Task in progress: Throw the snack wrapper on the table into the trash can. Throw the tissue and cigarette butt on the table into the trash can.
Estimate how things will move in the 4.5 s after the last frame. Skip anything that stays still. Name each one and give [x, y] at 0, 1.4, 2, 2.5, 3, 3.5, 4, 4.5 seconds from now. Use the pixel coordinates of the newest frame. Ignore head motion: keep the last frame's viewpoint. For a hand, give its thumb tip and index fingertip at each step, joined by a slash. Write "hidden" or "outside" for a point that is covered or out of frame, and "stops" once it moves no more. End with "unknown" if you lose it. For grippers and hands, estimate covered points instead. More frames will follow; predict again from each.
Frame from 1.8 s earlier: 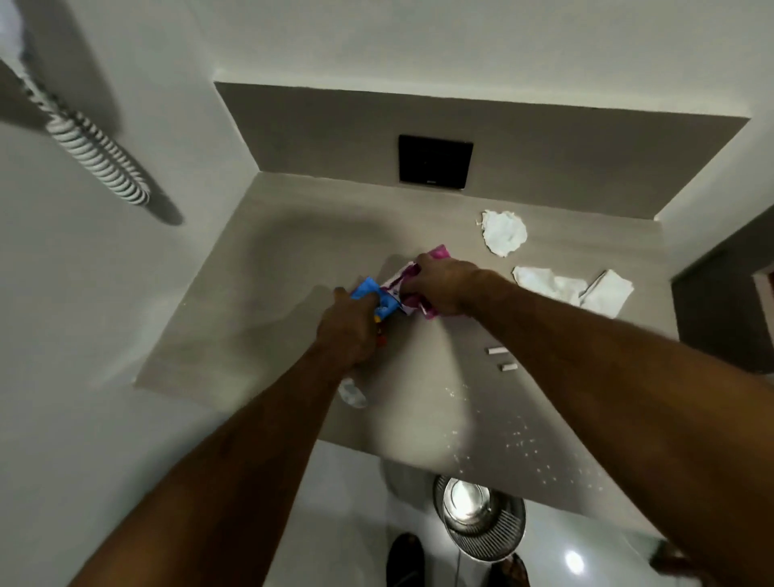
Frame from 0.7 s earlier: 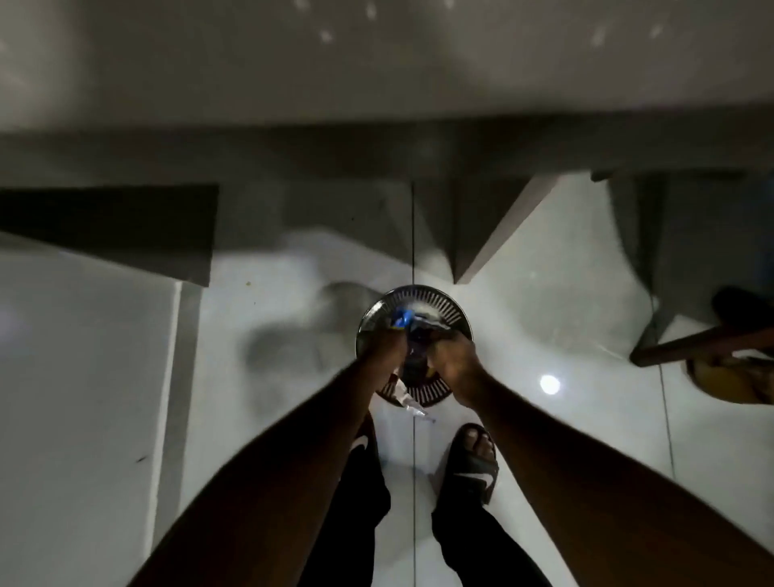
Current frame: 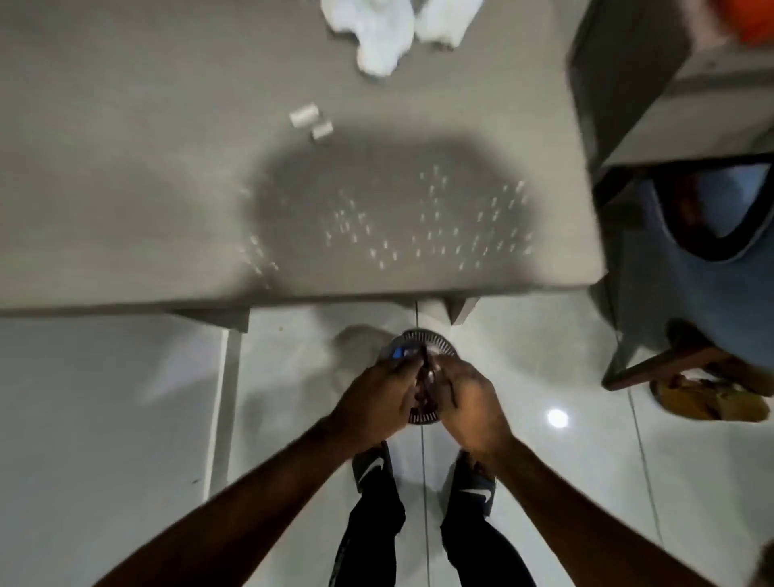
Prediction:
small crumpled white tissue: hidden [338, 3] [401, 420] [415, 374] [406, 379] [396, 383] stops
bunch of white tissues: [397, 24] hidden [434, 387] [432, 379] [419, 368] [400, 351] stops
longer cigarette butt: [305, 115] [305, 115] [305, 115] [305, 115] [305, 115] [303, 122] [298, 184] [399, 390]
left hand: [410, 381]/[420, 352] outside [386, 414]/[409, 399] [415, 384]/[416, 369] [400, 384]/[413, 361] [282, 121]/[295, 84] [274, 192]/[284, 194] [392, 398]/[393, 396]
right hand: [445, 381]/[427, 360] [417, 56]/[423, 12] [441, 400]/[438, 393] [424, 393]/[431, 375] [441, 395]/[430, 365] [324, 123]/[334, 126] [346, 172]/[342, 175] [438, 403]/[440, 400]

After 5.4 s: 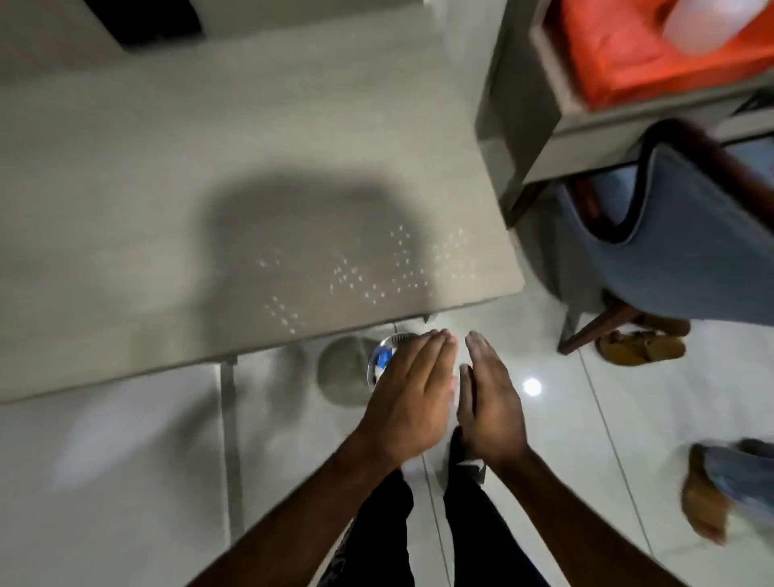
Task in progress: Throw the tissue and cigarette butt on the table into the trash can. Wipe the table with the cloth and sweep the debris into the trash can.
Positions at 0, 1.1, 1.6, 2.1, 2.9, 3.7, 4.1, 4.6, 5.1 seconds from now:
coral cleaning cloth: [614, 30] [593, 14] outside [524, 366] [475, 389] [463, 220] [404, 395] [310, 234] [387, 405]
metal mesh trash can: [392, 361] [392, 361] [392, 361] [392, 361] [422, 380] [412, 403] [374, 417] [294, 431] [311, 414]
left hand: [449, 373]/[445, 340] [486, 79]/[431, 51] [517, 101]/[478, 62] [473, 424]/[466, 393] [410, 405]/[416, 405] [392, 404]/[393, 408] [371, 426]/[386, 423] [300, 458]/[311, 440] [327, 440]/[329, 423]
right hand: [465, 369]/[469, 340] [580, 14]/[595, 23] outside [540, 322]/[526, 339] [476, 389]/[473, 374] [427, 248]/[412, 200] [388, 389]/[358, 367] [276, 274]/[253, 234] [363, 460]/[339, 429]

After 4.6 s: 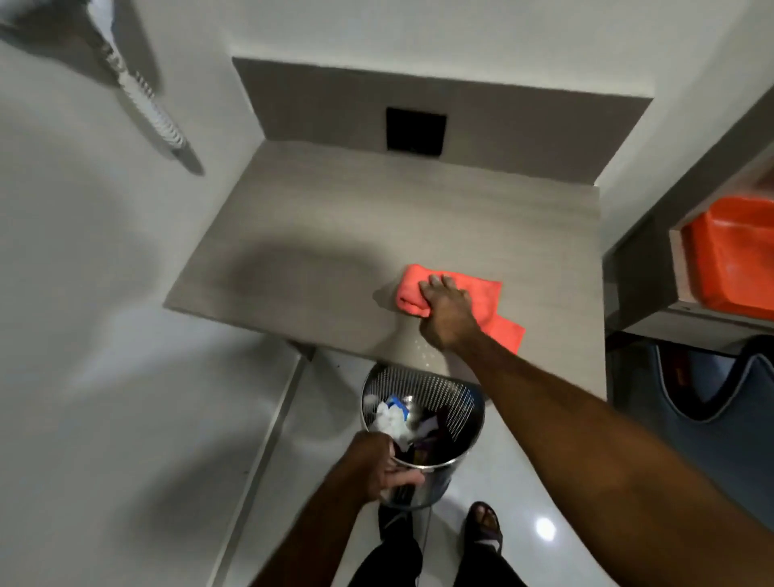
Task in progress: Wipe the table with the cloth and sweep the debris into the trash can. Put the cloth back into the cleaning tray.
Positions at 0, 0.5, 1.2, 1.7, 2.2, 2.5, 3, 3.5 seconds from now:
coral cleaning cloth: [462, 305] [457, 450] [477, 468] [484, 458] [606, 432] [675, 343] outside [741, 251]
metal mesh trash can: [421, 430] [417, 425] [458, 460] [491, 484] [491, 484] [491, 484] hidden hidden
left hand: [394, 453]/[407, 444] [405, 453]/[407, 441] [446, 473]/[445, 474] [490, 454]/[482, 452] [614, 407]/[637, 397] [692, 267]/[751, 262] outside [751, 226]/[747, 221]
right hand: [429, 321]/[423, 288] [426, 482]/[417, 449] [485, 477]/[478, 463] [498, 494]/[498, 459] [650, 460]/[623, 393] [670, 369]/[651, 358] outside [742, 274]/[750, 265]

